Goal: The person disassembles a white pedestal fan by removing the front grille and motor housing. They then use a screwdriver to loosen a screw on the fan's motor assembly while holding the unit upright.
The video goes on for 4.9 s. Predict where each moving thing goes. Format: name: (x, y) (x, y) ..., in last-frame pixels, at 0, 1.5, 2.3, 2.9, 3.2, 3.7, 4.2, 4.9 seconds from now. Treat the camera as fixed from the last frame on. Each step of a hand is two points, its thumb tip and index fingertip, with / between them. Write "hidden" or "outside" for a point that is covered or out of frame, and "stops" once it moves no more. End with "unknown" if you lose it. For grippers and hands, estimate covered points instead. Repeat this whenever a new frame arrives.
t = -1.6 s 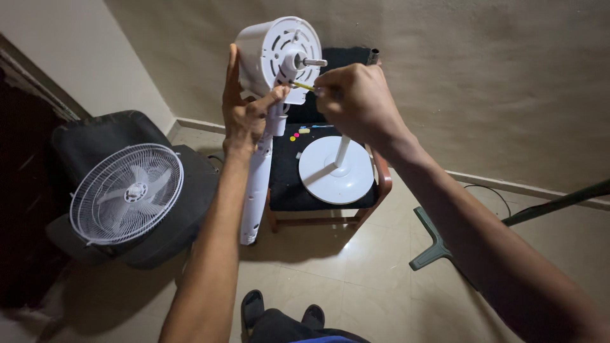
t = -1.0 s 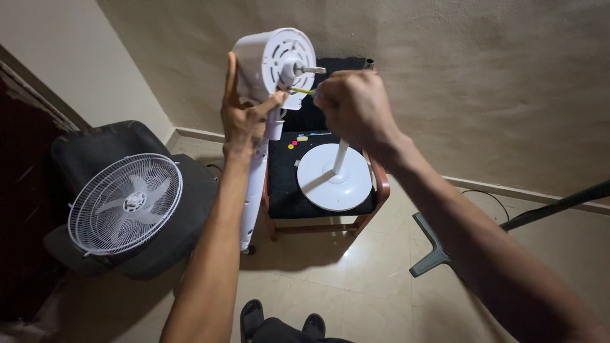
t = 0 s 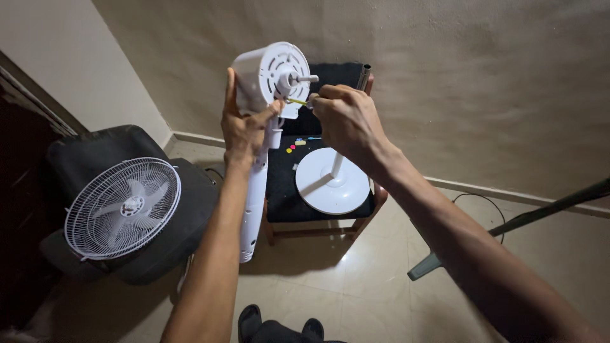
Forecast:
left hand: (279, 108)/(231, 72) (284, 102)/(231, 54) (282, 104)/(230, 56) (281, 106)/(230, 60) (280, 113)/(229, 63) (282, 110)/(234, 56) (287, 108)/(233, 61) (267, 83)/(233, 63)
right hand: (316, 107)/(317, 111) (327, 101)/(323, 104) (326, 101)/(325, 111) (325, 106)/(314, 102) (329, 102)/(319, 114) (326, 115)/(322, 113) (331, 105)/(327, 117) (330, 109)/(327, 107)

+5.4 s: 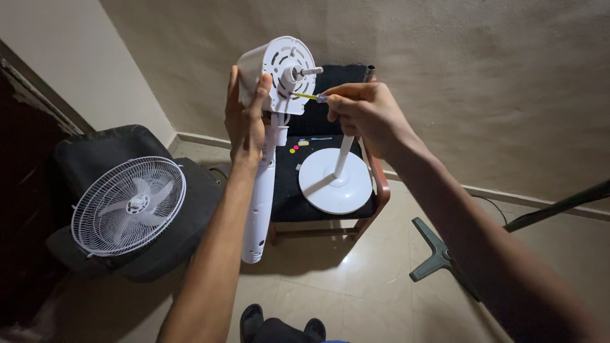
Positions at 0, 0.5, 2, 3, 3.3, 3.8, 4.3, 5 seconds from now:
white fan motor housing with column: (274, 111) (273, 116) (276, 114) (278, 117) (278, 123) (280, 124) (284, 123) (286, 123)
left hand: (265, 81)/(233, 67) (276, 91)/(236, 69) (274, 87)/(236, 70) (274, 90)/(240, 78) (270, 97)/(239, 88) (273, 97)/(243, 88) (273, 95)/(246, 90) (274, 96)/(247, 90)
right hand: (331, 100)/(321, 100) (322, 108)/(323, 104) (324, 98)/(326, 95) (327, 96)/(329, 93) (325, 96)/(333, 107) (330, 109)/(328, 101) stops

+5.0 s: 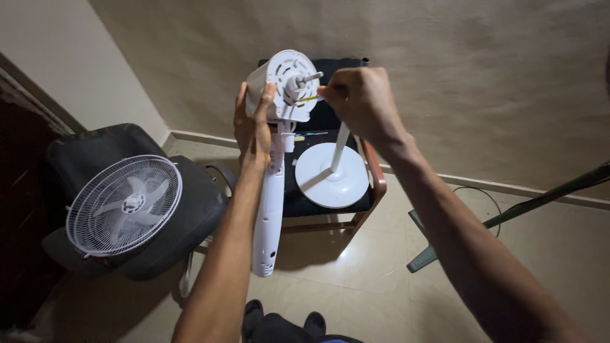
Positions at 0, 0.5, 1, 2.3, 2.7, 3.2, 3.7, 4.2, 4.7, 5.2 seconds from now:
white fan motor housing with column: (282, 117) (284, 115) (288, 113) (290, 121) (290, 125) (288, 122) (290, 113) (292, 109) (293, 110) (292, 116)
yellow-shaft screwdriver: (320, 96) (319, 96) (323, 92) (328, 98) (330, 105) (331, 106) (337, 101) (341, 94) (340, 94) (346, 80)
left hand: (270, 90)/(242, 84) (267, 86)/(248, 80) (269, 86)/(256, 80) (272, 94)/(255, 91) (281, 96)/(254, 92) (282, 93)/(254, 86) (281, 85)/(256, 74) (280, 80)/(258, 72) (282, 80)/(258, 72) (286, 86)/(257, 85)
right hand: (321, 86)/(328, 91) (319, 87)/(327, 91) (323, 92)/(333, 81) (331, 91)/(336, 91) (332, 101)/(334, 99) (338, 101)/(339, 103) (339, 101)/(343, 96) (344, 95)/(348, 93) (340, 93)/(341, 90) (349, 83)/(353, 79)

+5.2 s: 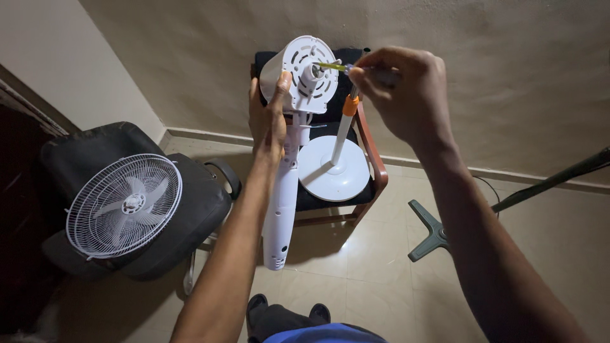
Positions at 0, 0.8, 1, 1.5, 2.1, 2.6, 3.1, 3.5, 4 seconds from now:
yellow-shaft screwdriver: (350, 70) (336, 67) (334, 67) (339, 68) (330, 63) (340, 63) (339, 73) (336, 62) (337, 67)
left hand: (287, 78)/(256, 78) (294, 83)/(261, 85) (294, 85)/(272, 85) (299, 86)/(267, 81) (291, 73)/(263, 70) (296, 79)/(255, 70) (305, 84)/(251, 65) (295, 73)/(267, 68) (298, 77)/(247, 63)
right hand: (353, 73)/(357, 69) (338, 67)/(341, 61) (340, 64)/(342, 61) (348, 67)/(344, 64) (333, 76)/(327, 64) (342, 65)/(336, 63) (350, 79)/(331, 69) (340, 61)/(331, 55) (339, 70)/(331, 67)

